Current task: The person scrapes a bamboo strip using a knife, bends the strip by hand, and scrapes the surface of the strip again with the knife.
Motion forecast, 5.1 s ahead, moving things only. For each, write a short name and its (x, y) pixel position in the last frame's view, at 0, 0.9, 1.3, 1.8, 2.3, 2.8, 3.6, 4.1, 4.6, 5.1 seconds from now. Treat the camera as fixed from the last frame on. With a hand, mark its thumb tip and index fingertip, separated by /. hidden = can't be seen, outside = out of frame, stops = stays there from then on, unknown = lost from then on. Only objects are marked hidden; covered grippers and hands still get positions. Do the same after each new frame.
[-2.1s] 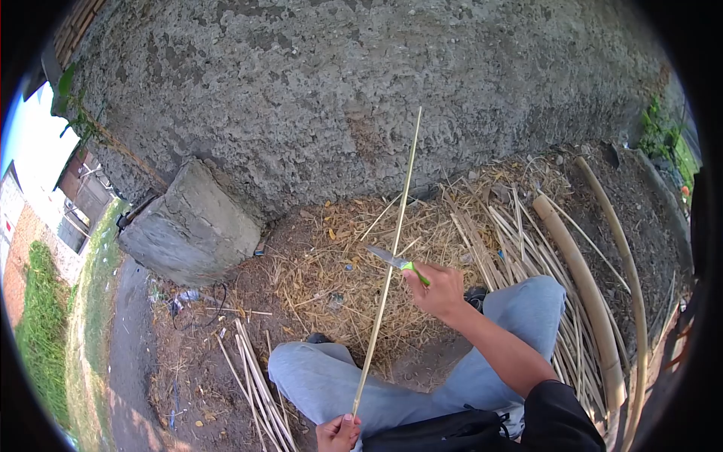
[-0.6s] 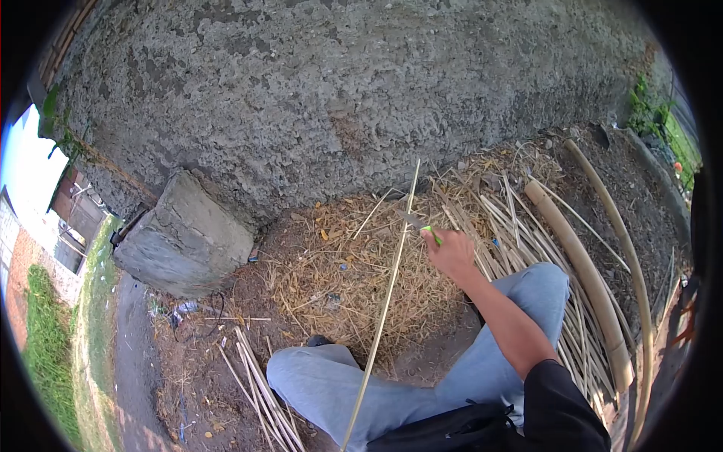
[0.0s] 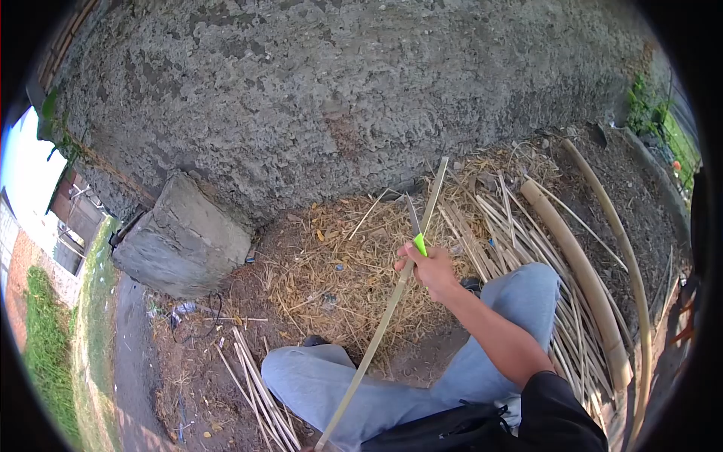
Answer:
long thin bamboo strip: hidden (365, 284) (362, 287) (372, 318) (361, 344) (344, 313) (359, 305) (369, 322) (361, 336) (354, 348)
knife with green handle: hidden (387, 283) (383, 292) (404, 247) (428, 248) (408, 262) (373, 311) (387, 275) (399, 266) (409, 259)

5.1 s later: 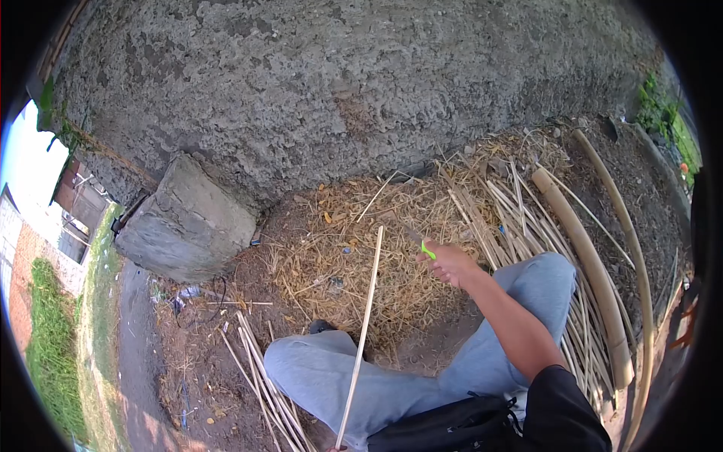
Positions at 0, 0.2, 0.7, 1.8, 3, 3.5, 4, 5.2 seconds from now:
long thin bamboo strip: (363, 336) (365, 309) (375, 292) (351, 330) (379, 296) (378, 318) (378, 337) (380, 296)
knife with green handle: (421, 243) (430, 257) (385, 318) (442, 243) (390, 302) hidden hidden (391, 312)
left hand: (334, 451)/outside (341, 429)/(344, 444) (352, 418)/(365, 420) (328, 450)/outside (356, 420)/(367, 433) unknown
right hand: (426, 241)/(423, 265) (430, 260)/(445, 261) (389, 327)/(395, 314) (442, 244)/(448, 257) (395, 306)/(404, 297) unknown

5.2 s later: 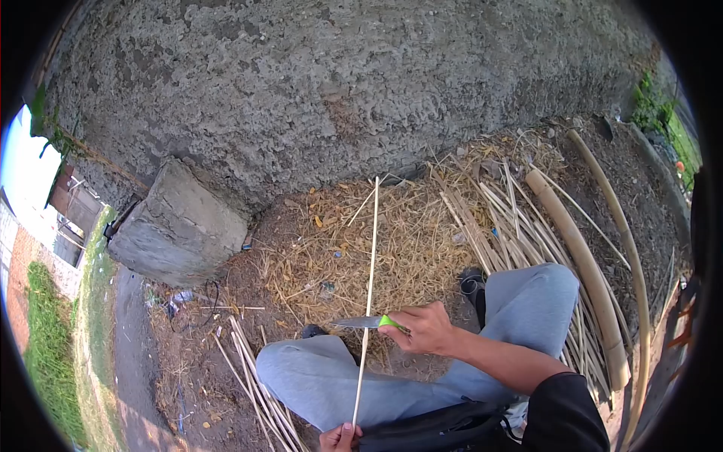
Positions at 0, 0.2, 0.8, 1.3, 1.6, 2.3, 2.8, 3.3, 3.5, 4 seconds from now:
long thin bamboo strip: (368, 304) (375, 311) (372, 340) (342, 314) (324, 296) (317, 316) (332, 292) (374, 284) (361, 289) (367, 306)
knife with green handle: (378, 322) (391, 288) (404, 258) (404, 258) (403, 258) (411, 253) (411, 254) (380, 298) (375, 317) (387, 274)
left hand: (348, 422)/(360, 434) (349, 430)/(359, 444) outside unknown
right hand: (383, 328)/(390, 318) (393, 298)/(401, 293) (406, 265)/(414, 265) unknown

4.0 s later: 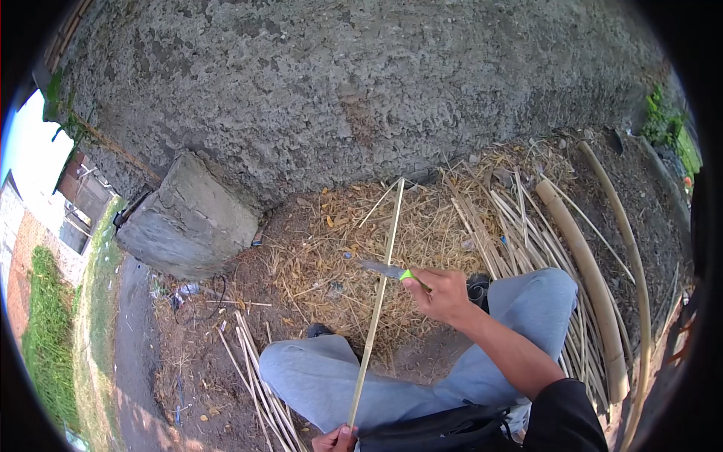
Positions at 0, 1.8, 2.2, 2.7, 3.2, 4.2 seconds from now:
long thin bamboo strip: (377, 305) hidden (368, 287) (373, 284) (377, 289) (375, 291)
knife with green handle: (400, 273) hidden (432, 231) (438, 235) (421, 247) (402, 276)

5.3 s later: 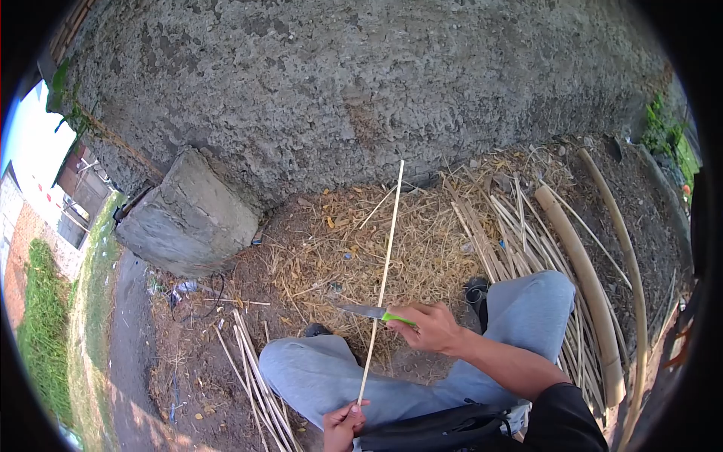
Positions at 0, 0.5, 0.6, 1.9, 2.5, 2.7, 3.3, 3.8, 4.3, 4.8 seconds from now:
long thin bamboo strip: (383, 288) (378, 291) (378, 291) (350, 327) (376, 316) (381, 310) (371, 302) (382, 304) (375, 301) (366, 296)
knife with green handle: (382, 314) (380, 315) (381, 311) (434, 265) (435, 249) (432, 255) (431, 259) (409, 276) (400, 290) (382, 318)
left hand: (356, 405)/(364, 407) (358, 408)/(367, 413) (358, 408)/(367, 414) (324, 449)/outside (345, 437)/(351, 451) (345, 436)/(354, 449) (348, 421)/(364, 425) (347, 420)/(359, 431) (343, 419)/(356, 430) (342, 417)/(355, 428)
right hand: (392, 325)/(392, 311) (390, 318)/(394, 311) (391, 315)/(395, 308) (431, 271)/(434, 274) (440, 261)/(447, 258) (438, 265)/(444, 258) (439, 269)/(444, 259) (418, 287)/(423, 276) (408, 300)/(412, 291) (388, 328)/(392, 313)

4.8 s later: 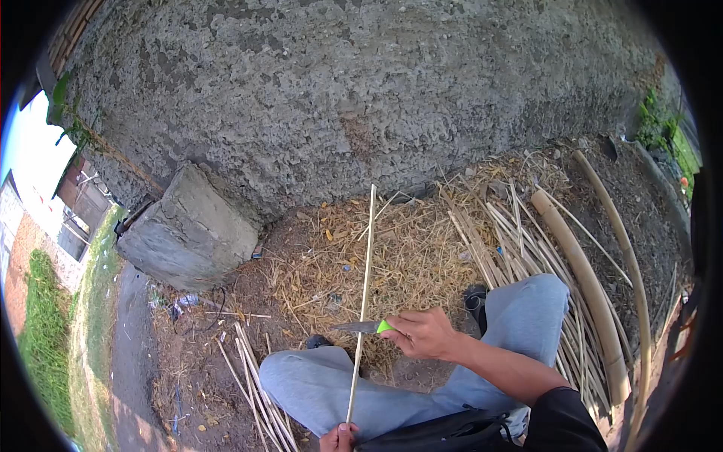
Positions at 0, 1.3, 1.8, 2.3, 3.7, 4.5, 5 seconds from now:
long thin bamboo strip: (364, 306) (365, 321) (352, 329) (339, 336) (378, 325) (406, 324) (406, 326)
knife with green handle: (378, 327) (390, 292) (414, 268) (434, 247) (436, 240) (446, 244) (446, 241)
left hand: (343, 424)/(356, 435) (338, 441)/(343, 450) unknown
right hand: (385, 337)/(388, 322) (397, 301)/(403, 294) unknown

